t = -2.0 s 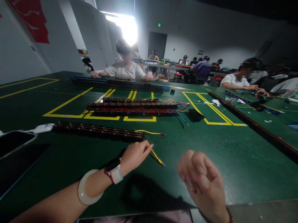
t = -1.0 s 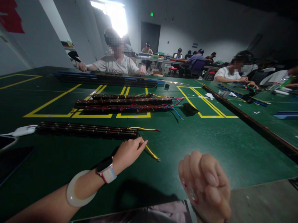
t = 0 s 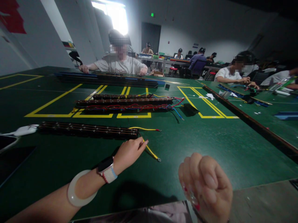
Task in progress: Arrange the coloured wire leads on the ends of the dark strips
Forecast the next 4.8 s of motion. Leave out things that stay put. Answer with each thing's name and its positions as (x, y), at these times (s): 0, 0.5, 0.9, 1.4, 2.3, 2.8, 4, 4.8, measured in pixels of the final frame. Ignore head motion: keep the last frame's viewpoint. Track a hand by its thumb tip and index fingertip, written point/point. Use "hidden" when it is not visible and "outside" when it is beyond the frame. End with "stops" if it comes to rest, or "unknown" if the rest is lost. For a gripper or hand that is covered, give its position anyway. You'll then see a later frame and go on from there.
left hand: (147, 142)/(143, 149) (147, 142)/(142, 149) (147, 142)/(143, 149) (148, 142)/(143, 148) (152, 143)/(148, 153) (144, 131)/(150, 134) (147, 134)/(150, 136) (150, 138)/(144, 147)
right hand: (203, 190)/(206, 187) (206, 194)/(205, 189) (210, 191)/(206, 187) (199, 162)/(196, 174) (145, 138)/(145, 136) (148, 139)/(146, 137) (152, 132)/(149, 130) (150, 131)/(148, 129)

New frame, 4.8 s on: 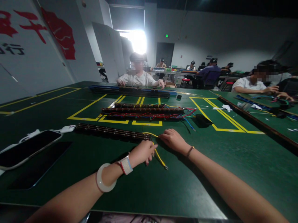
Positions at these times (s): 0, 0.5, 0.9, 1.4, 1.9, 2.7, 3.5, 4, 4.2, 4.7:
left hand: (161, 146)/(155, 154) (165, 148)/(161, 157) (160, 140)/(166, 148) (155, 138)/(157, 141) (155, 137)/(159, 140) (156, 140)/(158, 143) (155, 144)/(153, 149) (162, 146)/(158, 154) (163, 145)/(162, 155) (154, 136)/(158, 138)
right hand: (161, 139)/(159, 137) (159, 144)/(158, 137) (161, 139)/(159, 140) (157, 148)/(157, 148) (162, 146)/(161, 146) (162, 140)/(159, 139) (156, 144)/(154, 133) (158, 143)/(157, 139) (159, 141)/(158, 141) (161, 145)/(157, 144)

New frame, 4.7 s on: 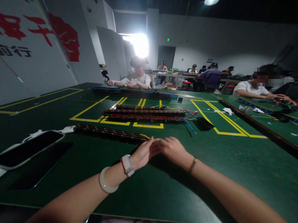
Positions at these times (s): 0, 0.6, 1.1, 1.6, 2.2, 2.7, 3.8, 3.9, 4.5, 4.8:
left hand: (155, 138)/(159, 140) (155, 139)/(160, 141) (155, 138)/(158, 143) (156, 144)/(157, 147) (157, 146)/(152, 152) (163, 147)/(159, 159) (155, 139)/(157, 143) (155, 139)/(157, 142) (154, 137)/(159, 143) (156, 140)/(157, 143)
right hand: (162, 147)/(158, 146) (162, 150)/(160, 149) (167, 138)/(166, 138) (164, 141)/(164, 141) (163, 139)/(162, 138) (158, 143)/(156, 136) (155, 149)/(158, 146) (157, 149)/(160, 145) (167, 138)/(167, 139) (166, 140)/(160, 136)

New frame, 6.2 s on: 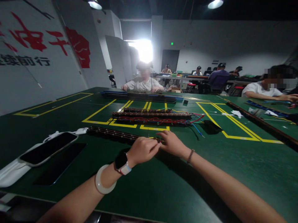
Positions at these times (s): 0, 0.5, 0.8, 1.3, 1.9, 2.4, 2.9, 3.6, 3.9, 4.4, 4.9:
dark strip with two yellow leads: (122, 137) (127, 132) (142, 126) (142, 127) (144, 128) (153, 133) (181, 137) (202, 135) (203, 133) (226, 128) (224, 128)
dark strip with red and blue leads: (153, 121) (153, 121) (153, 121) (149, 121) (150, 121) (160, 127) (194, 138) (213, 138) (215, 135) (241, 134) (247, 136)
long dark strip with copper rails: (152, 116) (152, 116) (152, 116) (152, 115) (153, 116) (164, 121) (200, 131) (220, 134) (221, 131) (248, 131) (251, 130)
short dark strip with yellow lead: (148, 111) (148, 111) (148, 111) (147, 110) (148, 111) (160, 115) (193, 122) (213, 123) (214, 123) (240, 122) (246, 124)
left hand: (160, 145)/(156, 151) (136, 137)/(137, 126) (142, 130)/(143, 119) (143, 130)/(143, 118) (145, 131)/(144, 118) (152, 137)/(155, 122) (179, 140)/(185, 127) (178, 141)/(177, 130) (164, 146)/(166, 138) (149, 139)/(151, 129) (143, 139)/(146, 130)
right hand: (157, 144)/(157, 136) (155, 138)/(159, 133) (165, 124)/(167, 117) (157, 114)/(160, 113) (157, 115)/(160, 115) (170, 123)/(174, 123) (207, 137)/(213, 139) (197, 144)/(189, 136) (203, 140)/(192, 133) (222, 135)/(213, 130) (246, 138)/(256, 144)

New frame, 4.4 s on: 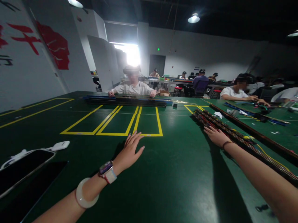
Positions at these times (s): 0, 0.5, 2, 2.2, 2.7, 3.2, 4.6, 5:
dark strip with two yellow leads: (216, 132) (214, 133) (208, 135) stops
dark strip with red and blue leads: (224, 133) (229, 135) (237, 115) (236, 103) (167, 116) (119, 136) (113, 138) (111, 138)
left hand: (143, 148)/(145, 137) (137, 148)/(139, 138) (138, 150)/(142, 143) (139, 150)/(142, 144) (138, 150)/(142, 141) (133, 146)/(134, 133) (130, 144)/(130, 134) (129, 140)/(128, 139)
right hand: (209, 136)/(201, 132) (228, 137)/(236, 141) (241, 123)/(251, 122) (241, 114)/(251, 106) (171, 121)/(172, 115) (130, 141)/(134, 138) (171, 147)/(167, 141) (162, 152)/(158, 147)

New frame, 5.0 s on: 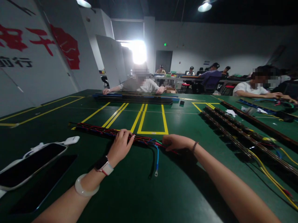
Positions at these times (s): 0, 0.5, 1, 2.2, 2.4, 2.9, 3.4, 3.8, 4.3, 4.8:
dark strip with red and blue leads: (116, 134) (116, 136) (115, 136) (111, 135) (111, 135) (111, 136) (111, 136) (112, 135) (110, 136) (113, 136)
left hand: (134, 137)/(133, 135) (162, 152)/(163, 156) (164, 153)/(165, 152) (163, 149)/(165, 153) (160, 150)/(166, 153) (163, 152)/(166, 155) (163, 151)/(167, 154) (161, 149)/(162, 159) (163, 150)/(160, 163) (162, 153)/(162, 161)
right hand: (167, 151)/(164, 145) (163, 154)/(162, 151) (164, 155)/(161, 153) (168, 148)/(163, 143) (171, 157)/(165, 148) (145, 132)/(149, 134) (170, 132)/(165, 132) (171, 145)/(166, 142) (174, 136)/(169, 133) (161, 131)/(162, 131)

